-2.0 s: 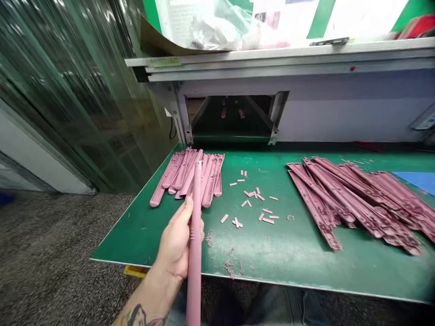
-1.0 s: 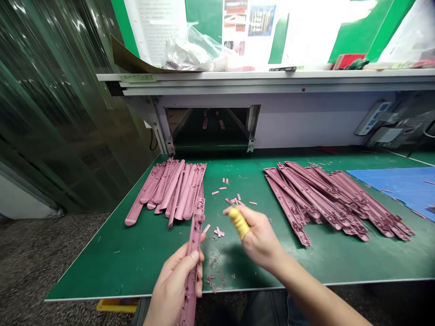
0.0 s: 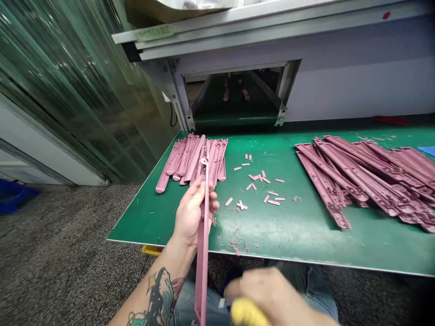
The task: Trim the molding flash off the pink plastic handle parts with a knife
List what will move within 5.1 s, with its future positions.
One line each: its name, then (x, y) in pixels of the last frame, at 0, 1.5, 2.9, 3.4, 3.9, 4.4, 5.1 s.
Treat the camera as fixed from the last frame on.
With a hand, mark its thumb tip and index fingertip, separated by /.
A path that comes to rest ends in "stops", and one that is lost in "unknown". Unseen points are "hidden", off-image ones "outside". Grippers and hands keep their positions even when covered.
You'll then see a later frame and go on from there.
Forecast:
red-handled trimming knife: (235, 302) (246, 209) (269, 248) (251, 243) (254, 243) (249, 240) (293, 252)
long pink plastic handle shell: (203, 237) (220, 235) (178, 235) (171, 207) (180, 262) (189, 266) (202, 244)
left hand: (206, 186)/(207, 180) (219, 225)/(219, 211) (207, 242)/(213, 222) (188, 232)/(224, 235) (203, 263)/(217, 235) (213, 263)/(218, 229) (183, 250)/(208, 230)
right hand: (234, 316)/(229, 310) (246, 214)/(239, 216) (240, 256)/(243, 268) (226, 268)/(246, 252) (241, 254)/(248, 251) (237, 244)/(249, 251) (267, 220)/(260, 235)

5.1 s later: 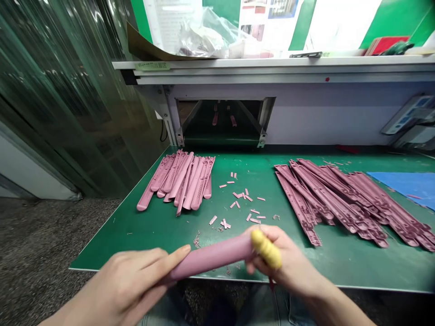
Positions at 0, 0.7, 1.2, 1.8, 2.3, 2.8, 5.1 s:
red-handled trimming knife: (269, 272) (212, 289) (205, 317) (206, 306) (235, 250) (322, 198) (256, 242)
long pink plastic handle shell: (184, 267) (183, 246) (185, 250) (190, 239) (213, 236) (308, 193) hidden
pink plastic handle shell with hinge rings: hidden hidden hidden hidden hidden (201, 176) (191, 264)
left hand: (162, 276)/(190, 251) (181, 210)/(187, 218) (182, 213)/(197, 204) (200, 215)/(197, 206) (212, 202)/(210, 196) (211, 163)/(208, 162) (199, 270)/(210, 245)
right hand: (247, 239)/(241, 255) outside/(208, 311) outside (205, 317)/(196, 295) (218, 252)/(217, 242) (312, 197)/(315, 198) (252, 258)/(240, 247)

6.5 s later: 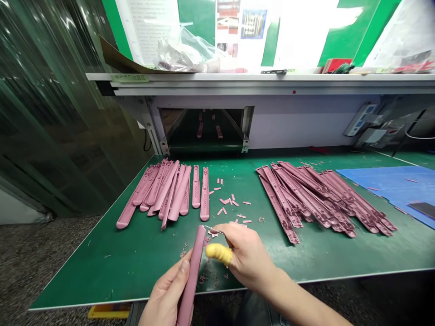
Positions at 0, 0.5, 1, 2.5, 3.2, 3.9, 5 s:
red-handled trimming knife: (219, 232) (211, 258) (218, 241) (231, 255) outside (240, 305) (248, 262)
pink plastic handle shell with hinge rings: hidden hidden (178, 275) outside outside (80, 262) (124, 271)
right hand: (211, 250)/(212, 239) (192, 282)/(215, 271) (203, 279)/(208, 254) (205, 318)/(225, 262) outside/(301, 311) (228, 308)/(219, 301) (246, 270)/(230, 266)

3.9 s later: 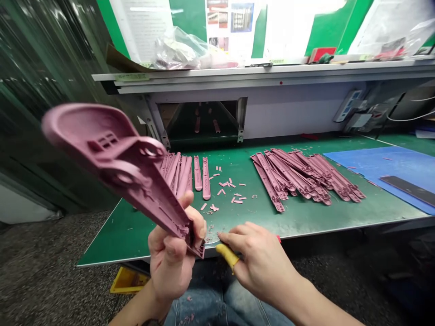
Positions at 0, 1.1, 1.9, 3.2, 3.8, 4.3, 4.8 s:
red-handled trimming knife: (235, 243) (239, 214) (227, 224) (240, 205) (270, 190) (229, 133) (247, 157)
pink plastic handle shell with hinge rings: (146, 186) (153, 219) (152, 232) (192, 210) (258, 179) hidden hidden
pink plastic handle shell with hinge rings: (216, 126) (216, 126) (216, 126) (216, 126) (216, 126) (216, 126) (215, 159)
left hand: (170, 239)/(188, 193) (194, 232)/(212, 214) (197, 236)/(210, 205) (197, 198)/(194, 183) (197, 186)/(196, 186) unknown
right hand: (226, 244)/(220, 243) (238, 218)/(227, 218) (226, 219)/(230, 231) (222, 208)/(224, 190) (263, 191)/(262, 186) (228, 138)/(231, 137) (227, 151)/(225, 155)

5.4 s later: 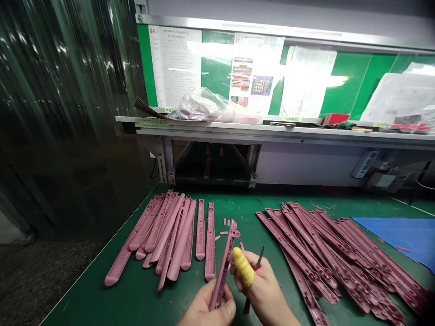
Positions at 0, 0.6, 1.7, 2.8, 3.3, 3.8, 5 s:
red-handled trimming knife: (255, 274) (216, 186) outside outside outside outside outside
pink plastic handle shell with hinge rings: (224, 269) (205, 225) (213, 283) stops
long pink plastic handle shell: (207, 167) (208, 165) hidden hidden hidden outside outside
left hand: (236, 302)/(229, 305) (204, 248)/(199, 227) unknown
right hand: (231, 258)/(232, 277) (205, 173)/(205, 174) outside outside outside outside/(227, 321) outside

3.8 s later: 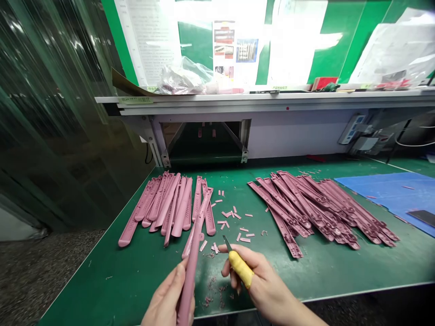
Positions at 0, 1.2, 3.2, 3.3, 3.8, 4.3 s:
red-handled trimming knife: (232, 256) (230, 291) outside (221, 267) (228, 232) (226, 234)
long pink plastic handle shell: (190, 276) (185, 267) (183, 281) (184, 289) (220, 267) (219, 269)
left hand: (185, 262)/(197, 267) (187, 230)/(192, 229) (189, 229)/(187, 217) (192, 234)/(190, 222) (208, 263)/(209, 247) (206, 269)/(207, 252)
right hand: (231, 255)/(218, 251) (219, 301)/(214, 280) (214, 324)/outside (222, 281)/(213, 283) (216, 234)/(228, 252) (217, 241)/(226, 255)

